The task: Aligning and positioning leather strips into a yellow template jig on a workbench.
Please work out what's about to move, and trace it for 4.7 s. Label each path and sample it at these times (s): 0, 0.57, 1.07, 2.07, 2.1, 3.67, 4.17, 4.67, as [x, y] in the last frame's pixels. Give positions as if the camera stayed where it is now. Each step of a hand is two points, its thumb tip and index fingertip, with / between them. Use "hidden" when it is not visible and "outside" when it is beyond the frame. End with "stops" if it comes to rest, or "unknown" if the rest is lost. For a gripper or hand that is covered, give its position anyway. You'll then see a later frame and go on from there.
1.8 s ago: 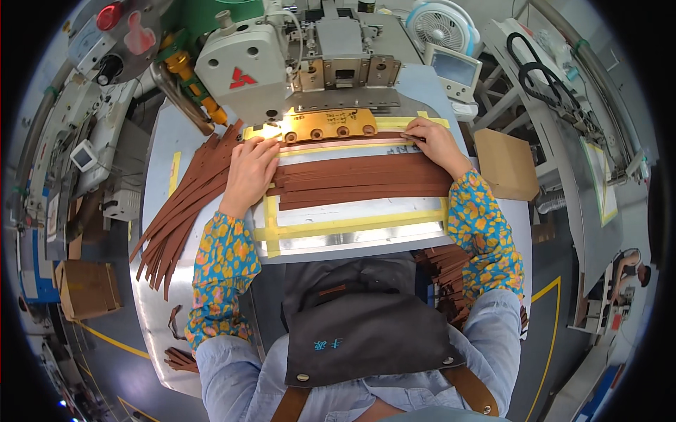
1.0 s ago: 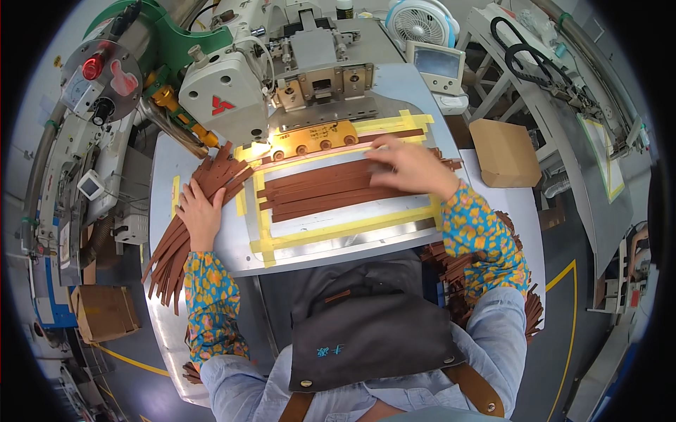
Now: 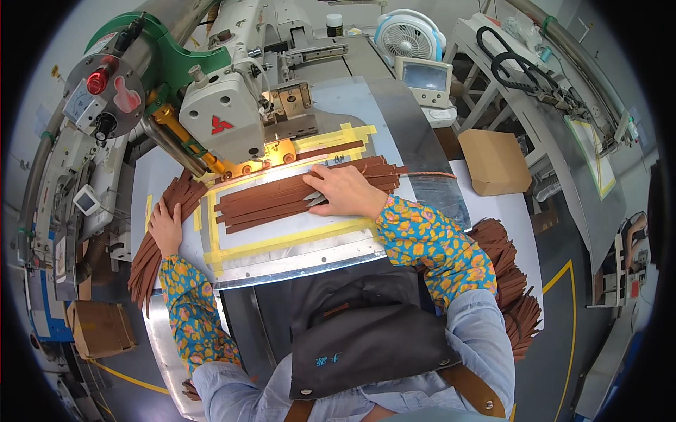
metal thread snips: [315, 198] [312, 198] [312, 200] [331, 205] [332, 204] [324, 194] stops
brown leather strip: [283, 164] [283, 164] [283, 164] [301, 167] [301, 166] [295, 160] stops
left hand: [176, 205]/[160, 198] [174, 206]/[159, 199] [177, 207]/[162, 199] [239, 179]/[241, 177] [238, 180]/[239, 179] [235, 182]/[235, 182] stops
right hand: [314, 211]/[309, 179] [310, 212]/[312, 180] [313, 213]/[311, 180] [325, 218]/[321, 187] [325, 218]/[321, 186] [318, 208]/[314, 176] stops

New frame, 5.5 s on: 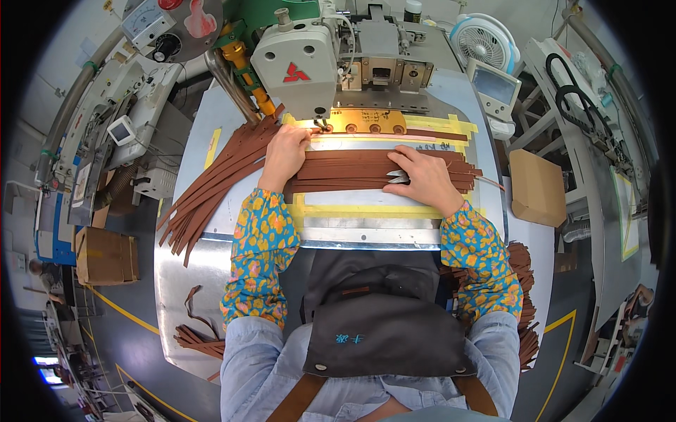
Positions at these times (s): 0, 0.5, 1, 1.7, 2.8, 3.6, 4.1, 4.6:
metal thread snips: [398, 176] [397, 178] [470, 142] [498, 188] [514, 152] [494, 134] [466, 143] [444, 146]
brown leather strip: [378, 135] [377, 135] [388, 141] [374, 185] hidden hidden hidden hidden
brown leather strip: hidden hidden hidden hidden [397, 144] [388, 141] [384, 141] [381, 143]
left hand: [306, 140]/[305, 141] [276, 146]/[262, 135] [254, 152]/[241, 139] [339, 163]/[350, 153] [306, 153]/[310, 140] [312, 153]/[318, 139] [313, 155]/[319, 139] [309, 152]/[315, 140]
right hand: [388, 189]/[393, 156] [388, 191]/[393, 158] [463, 147]/[464, 140] [481, 192]/[480, 190] [498, 159]/[500, 161] [477, 141]/[480, 144] [460, 147]/[457, 140] [447, 150]/[438, 142]

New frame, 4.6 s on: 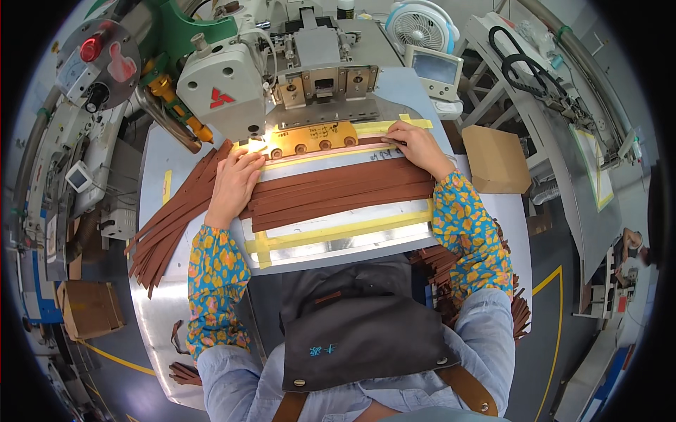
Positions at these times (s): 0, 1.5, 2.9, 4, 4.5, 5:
metal thread snips: [392, 140] [365, 184] [372, 189] [362, 192] stops
brown leather strip: [326, 151] [335, 146] [335, 146] [340, 142] stops
left hand: [257, 173]/[261, 159] [187, 180]/[171, 173] [206, 176]/[192, 176] [277, 151]/[267, 145] [269, 156]/[263, 158] [272, 151]/[270, 153]
right hand: [396, 143]/[386, 138] [359, 197]/[362, 161] [364, 201]/[367, 166] [355, 204]/[355, 169] stops

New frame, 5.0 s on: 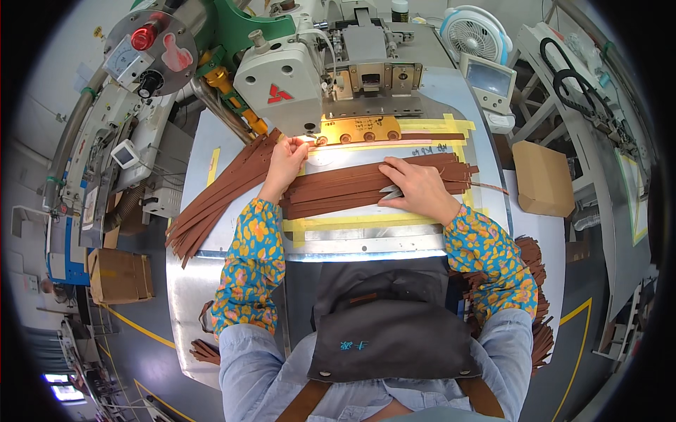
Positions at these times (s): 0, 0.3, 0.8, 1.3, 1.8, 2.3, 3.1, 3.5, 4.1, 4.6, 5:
metal thread snips: [391, 192] [390, 193] [429, 149] [484, 123] [480, 112] [503, 116] [414, 184] [424, 183] [421, 184] [473, 142] [507, 174]
brown leather strip: [374, 140] [373, 141] [376, 143] [391, 141] [390, 144] [392, 142] [381, 139] [379, 140] [377, 141] [385, 146] [404, 166]
left hand: [307, 145]/[306, 148] [299, 153]/[299, 148] [297, 153]/[301, 150] [290, 157]/[294, 155] [288, 160]/[292, 159] [291, 156]/[295, 154] [297, 147]/[300, 146] [296, 146]/[299, 144] [264, 165]/[238, 151] [269, 168]/[254, 152] [377, 171]/[379, 153]
right hand: [382, 203]/[386, 168] [381, 204]/[384, 169] [431, 149]/[424, 134] [479, 111]/[473, 109] [471, 101]/[468, 97] [489, 111]/[484, 106] [412, 200]/[397, 167] [417, 200]/[409, 166] [413, 202]/[409, 167] [466, 146]/[469, 140] [481, 179]/[487, 178]

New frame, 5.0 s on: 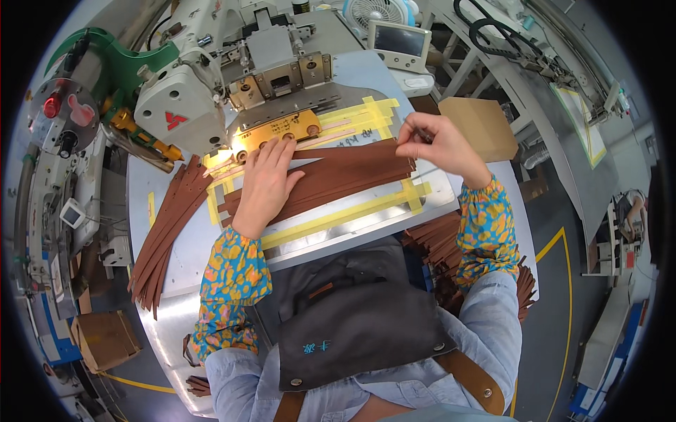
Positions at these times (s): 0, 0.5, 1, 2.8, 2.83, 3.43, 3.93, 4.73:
metal thread snips: [425, 135] [409, 162] [442, 117] [364, 128] [364, 127] [340, 189] [323, 185] [326, 182]
brown leather strip: [317, 154] [165, 220] hidden hidden hidden hidden hidden hidden
brown leather strip: hidden hidden [351, 150] [295, 145] stops
left hand: [292, 166]/[290, 149] [178, 217]/[182, 217] [188, 198]/[185, 204] [234, 179]/[238, 165] [234, 179]/[237, 165] [191, 202]/[164, 193] [177, 202]/[155, 196] [171, 203]/[154, 197]
right hand: [398, 147]/[403, 144] [410, 167]/[409, 159] [428, 117]/[423, 119] [373, 127]/[358, 125] [371, 126]/[357, 125] [343, 207]/[327, 159] [326, 197]/[314, 163] [327, 197]/[317, 162]

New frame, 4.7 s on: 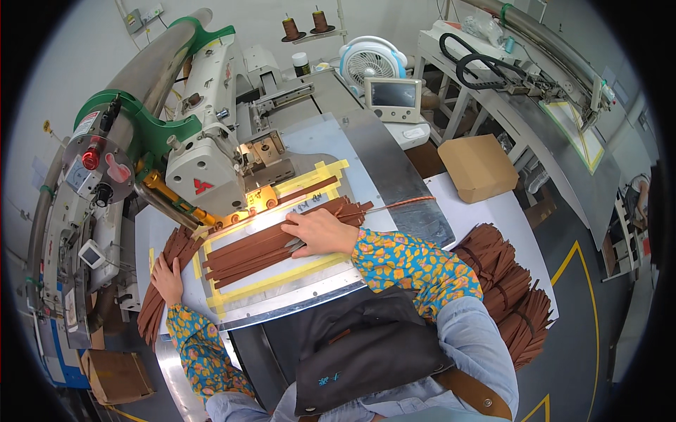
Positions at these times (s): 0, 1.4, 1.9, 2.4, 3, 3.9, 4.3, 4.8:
metal thread snips: [295, 244] [316, 238] [306, 226] [305, 226] [306, 226] stops
left hand: [174, 259]/[160, 253] [228, 225]/[231, 214] [219, 231]/[218, 231] stops
right hand: [297, 257]/[286, 226] [315, 255]/[303, 225] [304, 244]/[295, 216] [302, 244]/[293, 215] [305, 243]/[295, 215] stops

